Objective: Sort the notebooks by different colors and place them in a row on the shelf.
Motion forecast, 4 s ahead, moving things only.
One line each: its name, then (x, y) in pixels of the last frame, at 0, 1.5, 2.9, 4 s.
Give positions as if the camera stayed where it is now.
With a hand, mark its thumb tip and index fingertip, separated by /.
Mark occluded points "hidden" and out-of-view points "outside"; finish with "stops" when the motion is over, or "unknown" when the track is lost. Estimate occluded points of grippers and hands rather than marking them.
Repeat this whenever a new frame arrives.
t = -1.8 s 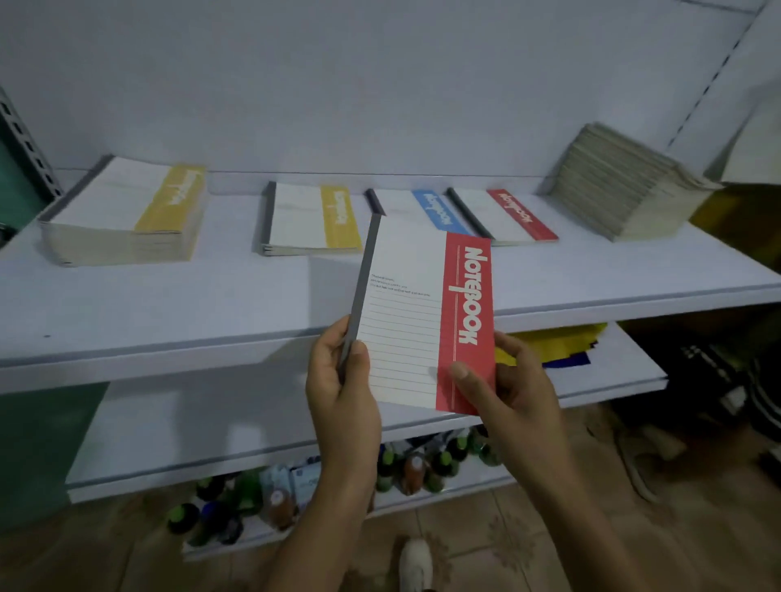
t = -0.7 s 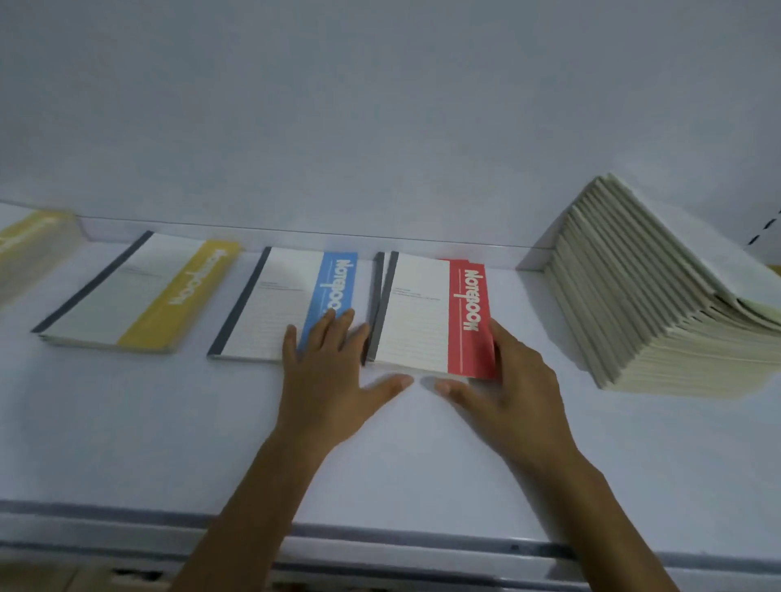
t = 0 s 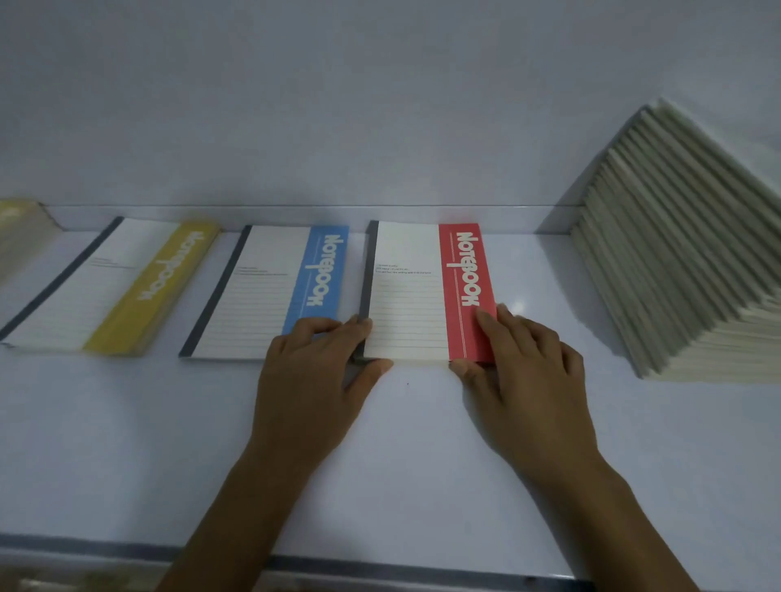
red-striped notebook: (427, 290) hidden (456, 278) (456, 278)
yellow-striped notebook: (12, 214) (12, 214) (2, 307) outside
left hand: (381, 366)/(358, 326) outside outside outside
right hand: (458, 359)/(481, 308) outside outside outside

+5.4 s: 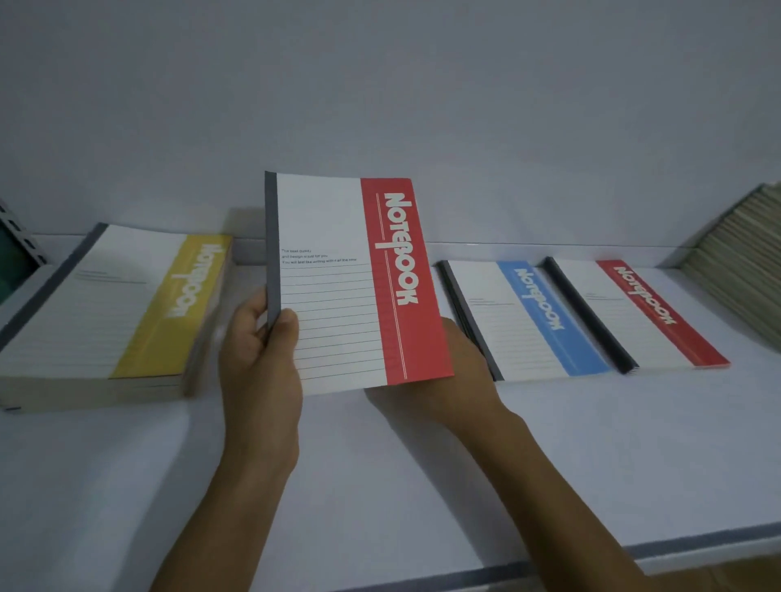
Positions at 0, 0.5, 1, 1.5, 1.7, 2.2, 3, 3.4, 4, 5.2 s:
red-striped notebook: (354, 283) (631, 274) (646, 314) (632, 313) (632, 311) (625, 313) stops
yellow-striped notebook: (116, 303) (116, 303) (116, 303) (116, 303) (116, 303) (116, 303) (116, 303) (116, 303) (209, 300) (351, 312)
left hand: (289, 309)/(291, 275) (602, 291)/(588, 262) (696, 355)/(640, 315) (674, 370)/(606, 332) (677, 366)/(602, 327) (709, 372)/(650, 300) outside (27, 517)/outside (33, 334)/(51, 298) outside
right hand: (373, 349)/(388, 343) (703, 291)/(694, 278) (689, 327)/(676, 323) (685, 333)/(668, 317) (679, 331)/(668, 317) (700, 335)/(691, 310) outside/(185, 520) (145, 376)/(200, 330) (170, 335)/(191, 318) (348, 382)/(393, 355)

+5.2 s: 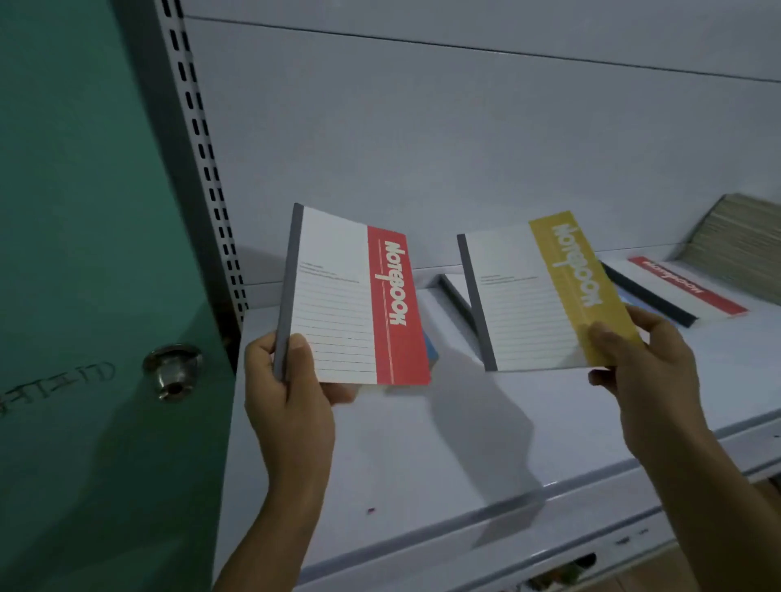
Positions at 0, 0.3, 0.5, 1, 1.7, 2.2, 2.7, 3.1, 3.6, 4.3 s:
yellow-striped notebook: (543, 295) (561, 305) (538, 310) (523, 308) (529, 308) (535, 308) (507, 314) stops
red-striped notebook: (354, 299) (434, 290) (493, 287) (492, 316) (477, 316) (504, 322) (644, 297) (742, 291) (690, 283) (681, 285)
left hand: (293, 337)/(301, 335) (391, 328)/(392, 318) (462, 328)/(454, 321) (474, 354)/(482, 356) (452, 362)/(462, 349) (469, 360)/(473, 354) (641, 330)/(609, 302) (754, 317)/(693, 286) (726, 310)/(645, 299) (719, 320)/(651, 301)
right hand: (597, 321)/(614, 303) (619, 314)/(632, 300) (582, 314)/(591, 301) (572, 312)/(580, 296) (579, 315)/(584, 300) (555, 318)/(569, 303) (687, 326)/(674, 321) (774, 308)/(763, 307) (725, 308)/(701, 281) (706, 312)/(691, 288)

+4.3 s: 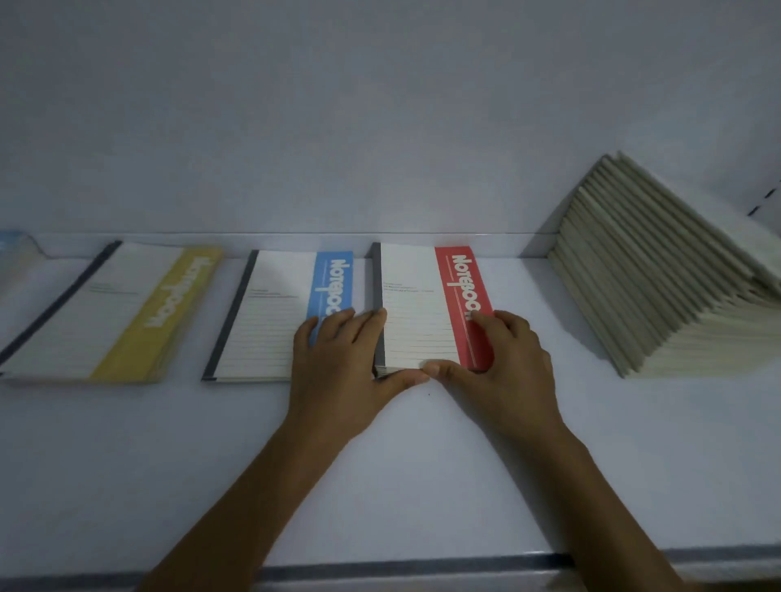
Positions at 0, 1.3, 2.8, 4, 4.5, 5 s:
red-striped notebook: (433, 305) (409, 306) stops
blue-striped notebook: (10, 244) (10, 244) outside outside (297, 310) (301, 351)
red-striped notebook: hidden hidden outside outside (101, 259) (221, 242)
left hand: (425, 377)/(378, 322) outside outside outside outside (111, 299)/(122, 269)
right hand: (422, 359)/(469, 311) outside outside outside (284, 385)/(326, 349) (298, 352)/(315, 330)

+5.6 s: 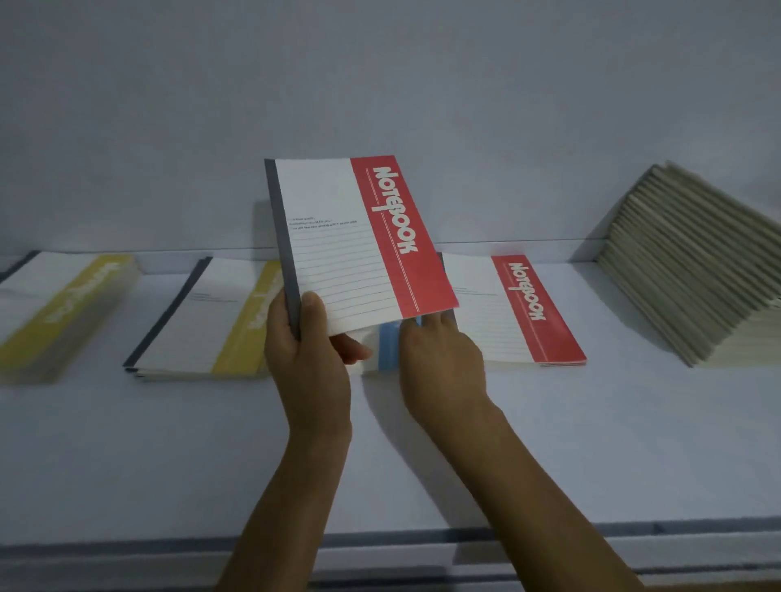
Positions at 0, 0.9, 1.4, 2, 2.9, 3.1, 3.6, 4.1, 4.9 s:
blue-striped notebook: (376, 344) (355, 308) stops
red-striped notebook: (359, 244) (508, 308) (502, 306) (491, 299) stops
yellow-striped notebook: (51, 305) (51, 305) (51, 305) (51, 305) (51, 305) (51, 305) (51, 305) (68, 303) (126, 315)
left hand: (306, 294)/(305, 274) (485, 323)/(461, 308) (477, 325)/(466, 313) (499, 330)/(472, 289) unknown
right hand: (404, 341)/(404, 311) (562, 356)/(552, 324) (548, 356)/(550, 309) (521, 343)/(531, 285) outside outside outside/(76, 301) outside/(54, 311) (24, 360)/(95, 331)

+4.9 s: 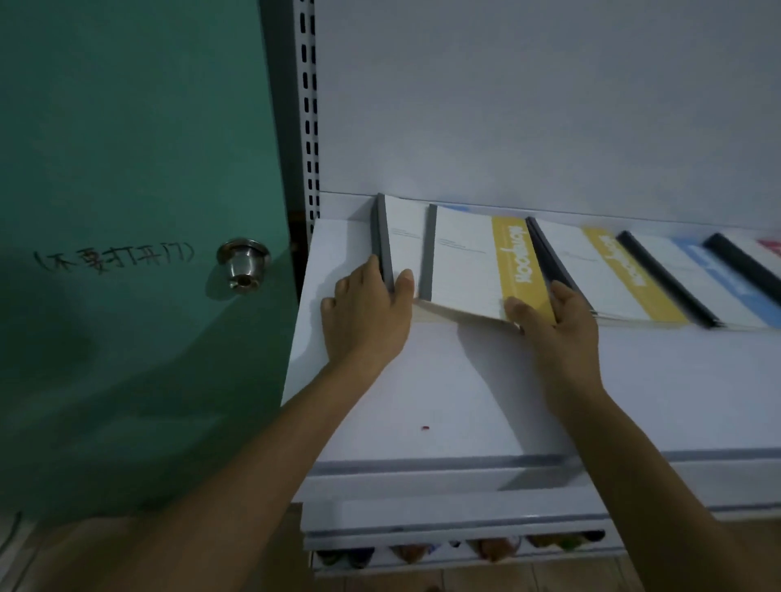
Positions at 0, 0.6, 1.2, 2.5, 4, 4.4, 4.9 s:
yellow-striped notebook: (486, 266) (514, 250) (503, 230) (612, 287) (620, 273) stops
blue-striped notebook: (406, 242) (412, 246) (409, 179) (637, 221) (748, 282) (747, 279) (755, 281)
left hand: (403, 269)/(382, 264) (398, 273)/(381, 260) (367, 252)/(360, 221) (574, 275)/(588, 254) (736, 306)/(706, 293) (732, 305)/(703, 290) (737, 311)/(721, 306)
right hand: (511, 298)/(541, 277) (561, 294)/(564, 298) (543, 286)/(547, 295) (676, 304)/(693, 282) (757, 325)/(745, 292) (762, 320)/(741, 290) (760, 322)/(745, 296)

